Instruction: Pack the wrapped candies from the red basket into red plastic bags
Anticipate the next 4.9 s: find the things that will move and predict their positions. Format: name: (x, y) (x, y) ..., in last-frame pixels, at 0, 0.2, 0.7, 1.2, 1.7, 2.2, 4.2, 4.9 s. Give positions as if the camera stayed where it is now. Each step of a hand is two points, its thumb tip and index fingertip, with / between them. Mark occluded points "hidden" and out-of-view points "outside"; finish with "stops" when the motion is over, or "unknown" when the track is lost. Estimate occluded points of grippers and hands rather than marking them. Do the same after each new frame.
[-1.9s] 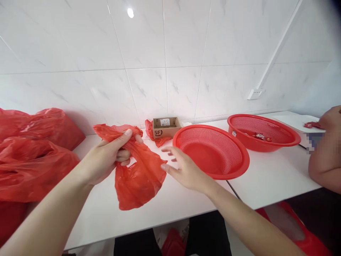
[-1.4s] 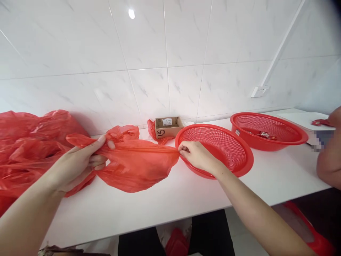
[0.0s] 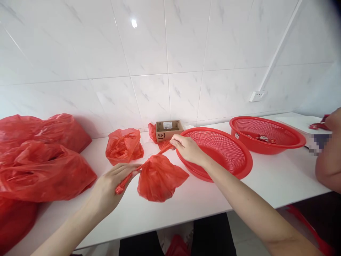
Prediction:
red plastic bag: (159, 178) (163, 170) (163, 190) (154, 173) (158, 176) (152, 194) hidden hidden
red plastic basket: (266, 135) (266, 135) (266, 135) (266, 135) (266, 135) (266, 135) (266, 135) (274, 119)
left hand: (135, 176)/(142, 171) (132, 179)/(137, 184) (152, 157)/(147, 172) (151, 160)/(154, 158) (155, 166)/(151, 166) (149, 166)/(147, 159) unknown
right hand: (171, 140)/(174, 148) (175, 137)/(178, 143) (142, 148)/(144, 153) (157, 161)/(157, 159) (163, 164)/(163, 168) (152, 165)/(151, 163) (164, 205)/(158, 208) unknown

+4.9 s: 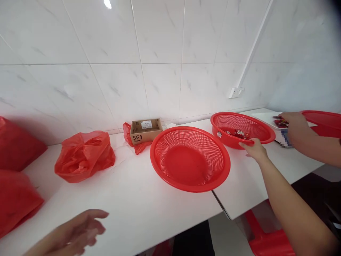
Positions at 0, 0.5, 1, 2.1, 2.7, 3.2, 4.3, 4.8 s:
red plastic bag: hidden hidden hidden (14, 160) (133, 215) (137, 223) (142, 232) (143, 224)
red plastic basket: (190, 159) (197, 153) (226, 132) stops
red plastic basket: (249, 121) (254, 111) (179, 172) (180, 153) stops

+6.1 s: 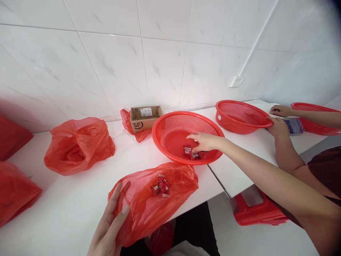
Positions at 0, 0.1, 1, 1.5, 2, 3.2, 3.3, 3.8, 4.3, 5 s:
red plastic bag: (152, 199) (152, 200) (153, 200) (152, 200) (150, 200) (147, 200) (147, 200) (143, 212) (114, 199) (95, 162)
handful of wrapped candies: (161, 186) (161, 186) (161, 186) (161, 186) (161, 186) (161, 186) (161, 186) (141, 203) hidden hidden
red wrapped candy: hidden hidden (184, 138) (165, 187) (165, 187) (165, 187) (165, 187) (161, 198) hidden hidden
red wrapped candy: hidden hidden (186, 150) (186, 150) (185, 148) (176, 138) (164, 155) (134, 219) hidden hidden
right hand: (193, 153)/(187, 139) (199, 162)/(189, 145) (183, 149)/(181, 144) (175, 144)/(173, 138) (243, 148)/(230, 140) (171, 148)/(169, 146) (157, 163)/(155, 156) (188, 192)/(185, 180) (165, 129)/(163, 118) (147, 100)/(143, 86)

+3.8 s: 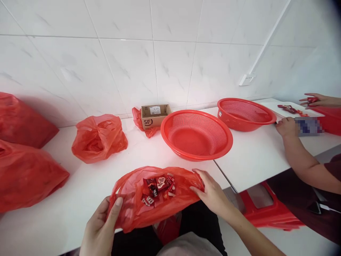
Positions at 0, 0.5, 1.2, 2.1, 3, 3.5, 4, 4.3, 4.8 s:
red plastic bag: (156, 196) (137, 176) (121, 147) (109, 175) (134, 156) (140, 178) (131, 156) (137, 172) (118, 179)
right hand: (195, 182)/(193, 172) (178, 121)/(176, 112) (161, 97)/(158, 85) (121, 123)/(118, 112) (154, 116)/(159, 122) (115, 126)/(122, 132) (138, 146)/(141, 144) (133, 147)/(127, 137) (126, 149)/(128, 146)

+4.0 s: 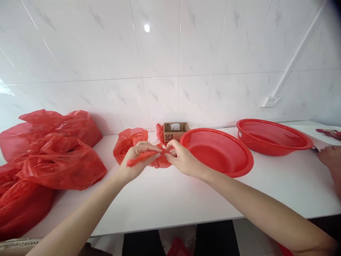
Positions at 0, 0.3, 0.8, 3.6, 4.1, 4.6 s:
red plastic bag: (160, 158) (163, 170) (150, 173) hidden hidden hidden
red plastic basket: (273, 137) (273, 137) (273, 137) (273, 137) (268, 133) (271, 110)
left hand: (159, 152)/(161, 150) (157, 154)/(155, 151) (153, 149)/(152, 144) (144, 150)/(143, 149) (187, 162)/(183, 164) (228, 162)/(222, 156)
right hand: (165, 152)/(168, 150) (162, 152)/(159, 143) (158, 152)/(159, 150) (258, 155)/(258, 151) (268, 143)/(277, 144) (284, 140)/(294, 134)

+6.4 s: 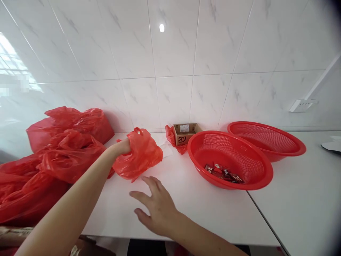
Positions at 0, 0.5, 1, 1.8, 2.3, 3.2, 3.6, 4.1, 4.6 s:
red plastic bag: hidden (99, 128) (147, 174) (161, 191) (175, 194) (167, 206) (174, 199) (187, 193) (189, 197)
red plastic bag of spare bags: hidden (142, 148) (142, 137) stops
right hand: (139, 209)/(134, 191) (143, 160)/(146, 153) (168, 166)/(165, 167) (167, 203)/(165, 195) (232, 193)/(227, 183) (188, 213)/(177, 210) (203, 216)/(181, 205) (197, 202)/(188, 197) (223, 208)/(211, 204)

